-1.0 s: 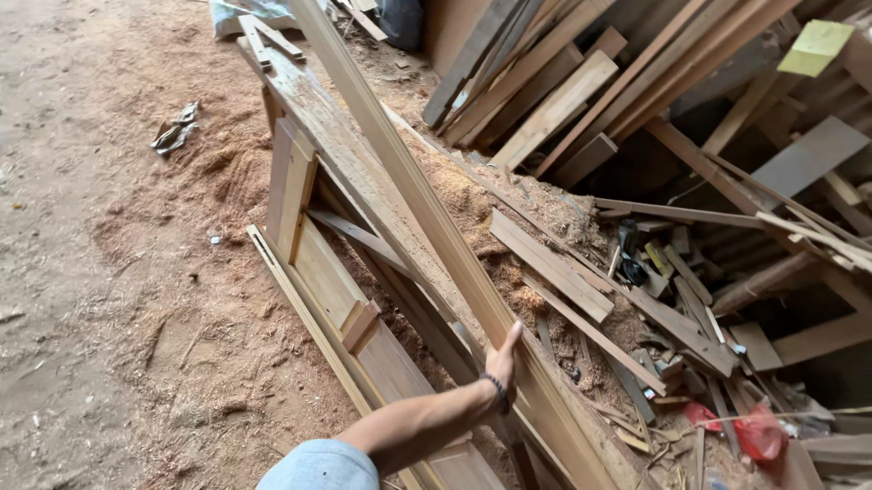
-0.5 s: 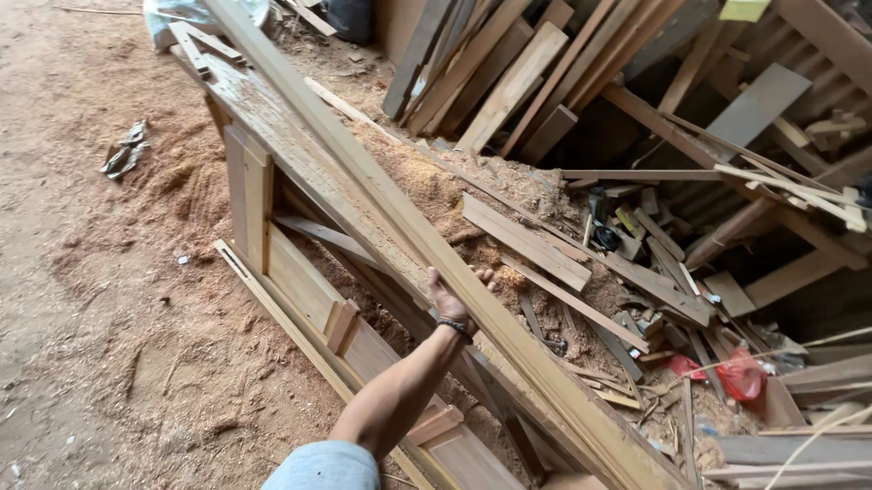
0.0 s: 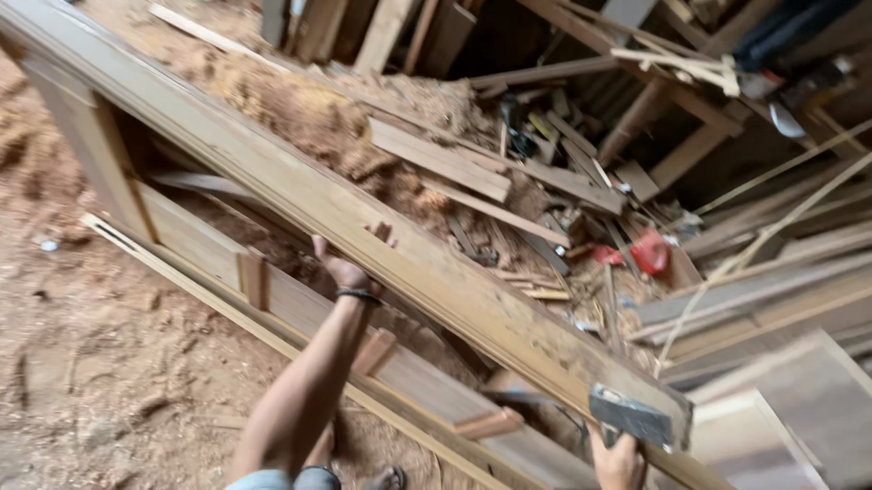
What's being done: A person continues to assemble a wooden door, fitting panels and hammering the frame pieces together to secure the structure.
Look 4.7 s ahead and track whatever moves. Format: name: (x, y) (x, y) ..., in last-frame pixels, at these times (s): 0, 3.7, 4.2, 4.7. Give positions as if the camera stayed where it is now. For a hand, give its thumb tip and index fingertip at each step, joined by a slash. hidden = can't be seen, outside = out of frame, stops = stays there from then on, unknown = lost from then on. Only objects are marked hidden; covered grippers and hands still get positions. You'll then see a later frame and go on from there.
long grooved wooden rail: (395, 272) (387, 312) (386, 320) (387, 327)
left hand: (323, 242)/(367, 231) (397, 312)/(375, 318) (396, 322)/(375, 325) (375, 321)/(360, 323)

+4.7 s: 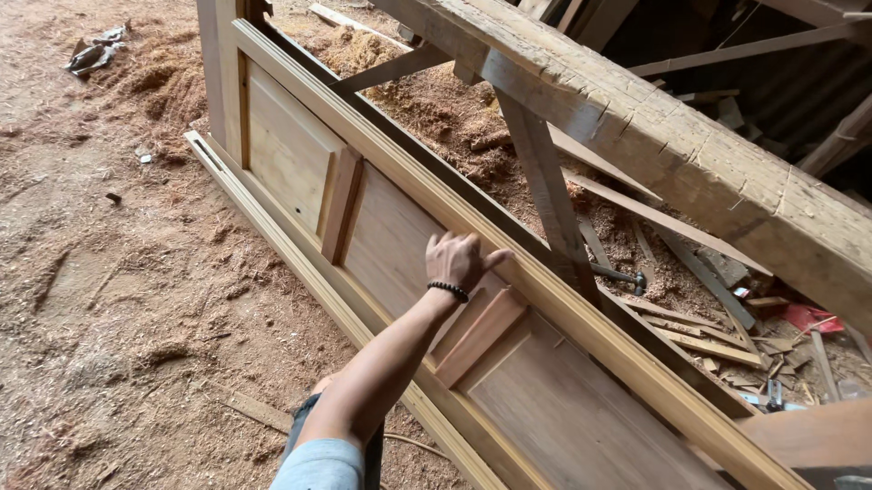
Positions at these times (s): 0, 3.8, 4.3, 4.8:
long grooved wooden rail: (525, 276) (487, 236) (465, 215) (471, 226)
left hand: (510, 259)/(480, 266) (391, 163)/(394, 148) (392, 162)/(396, 144) (383, 173)/(386, 143)

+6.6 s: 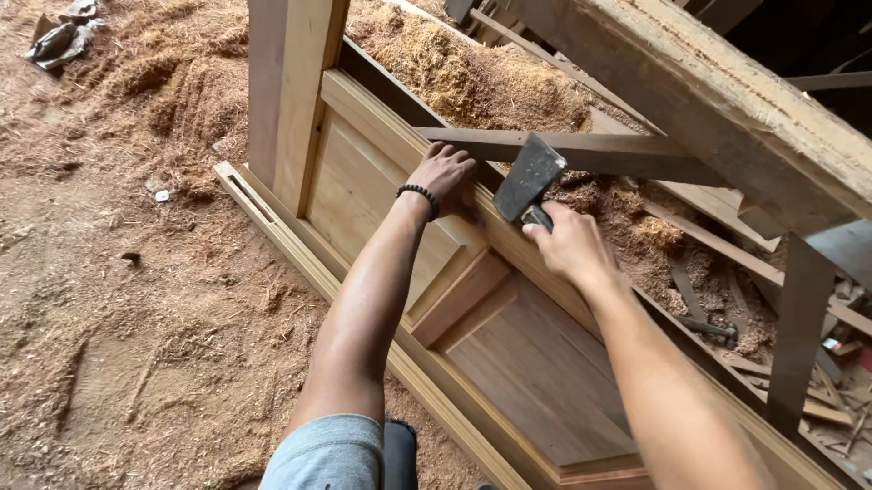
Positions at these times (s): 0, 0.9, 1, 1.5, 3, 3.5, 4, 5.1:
long grooved wooden rail: (579, 302) (719, 428) (730, 437) (704, 413) (745, 459) (754, 462) (775, 481) outside
hatchet with dark handle: (529, 197) (598, 255) (647, 279) (767, 401) outside outside outside outside
left hand: (477, 234)/(474, 184) (484, 251)/(485, 200) (527, 293)/(540, 243) (603, 368)/(596, 323) (705, 458)/(697, 410) (730, 450)/(720, 428) outside outside
right hand: (530, 242)/(540, 221) (599, 295)/(602, 278) (637, 324)/(638, 307) (760, 444)/(760, 424) outside outside outside outside

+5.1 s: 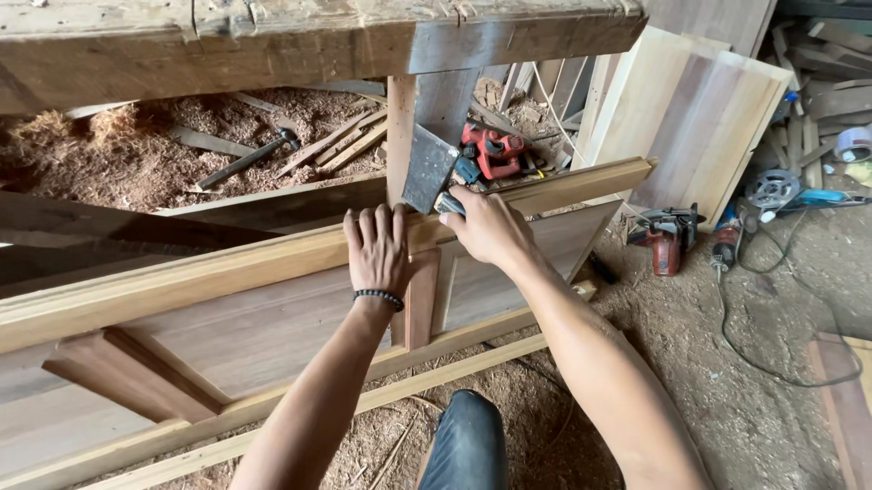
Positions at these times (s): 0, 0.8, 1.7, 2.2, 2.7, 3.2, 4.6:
long grooved wooden rail: (177, 283) (184, 286) (129, 306) (127, 300) (117, 303) (112, 304) (339, 247)
hatchet with dark handle: (437, 188) (452, 197) (429, 201) (123, 254) (88, 238) (94, 270) (564, 143)
left hand: (420, 280)/(397, 216) (424, 270)/(396, 223) (189, 263)/(156, 253) (83, 278)/(74, 289) (59, 288)/(66, 294) (47, 293)/(55, 298) (481, 242)/(462, 213)
right hand: (452, 229)/(448, 214) (466, 232)/(463, 219) (439, 242)/(439, 217) (153, 299)/(168, 269) (104, 315)/(123, 282) (119, 315)/(135, 293) (561, 189)/(560, 180)

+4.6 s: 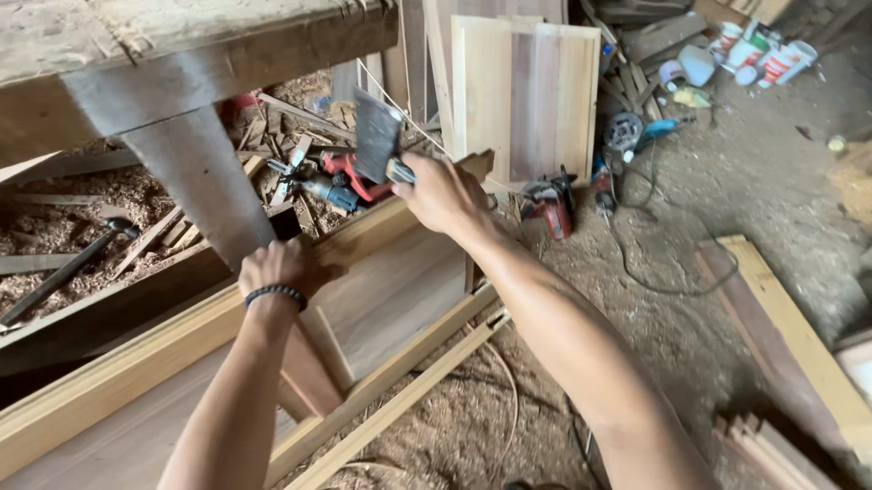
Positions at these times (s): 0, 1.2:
long grooved wooden rail: (157, 351) (269, 285)
hatchet with dark handle: (386, 154) (443, 161)
left hand: (340, 282)/(312, 256) (463, 191)/(416, 148)
right hand: (399, 201)/(398, 192) (467, 202)/(458, 194)

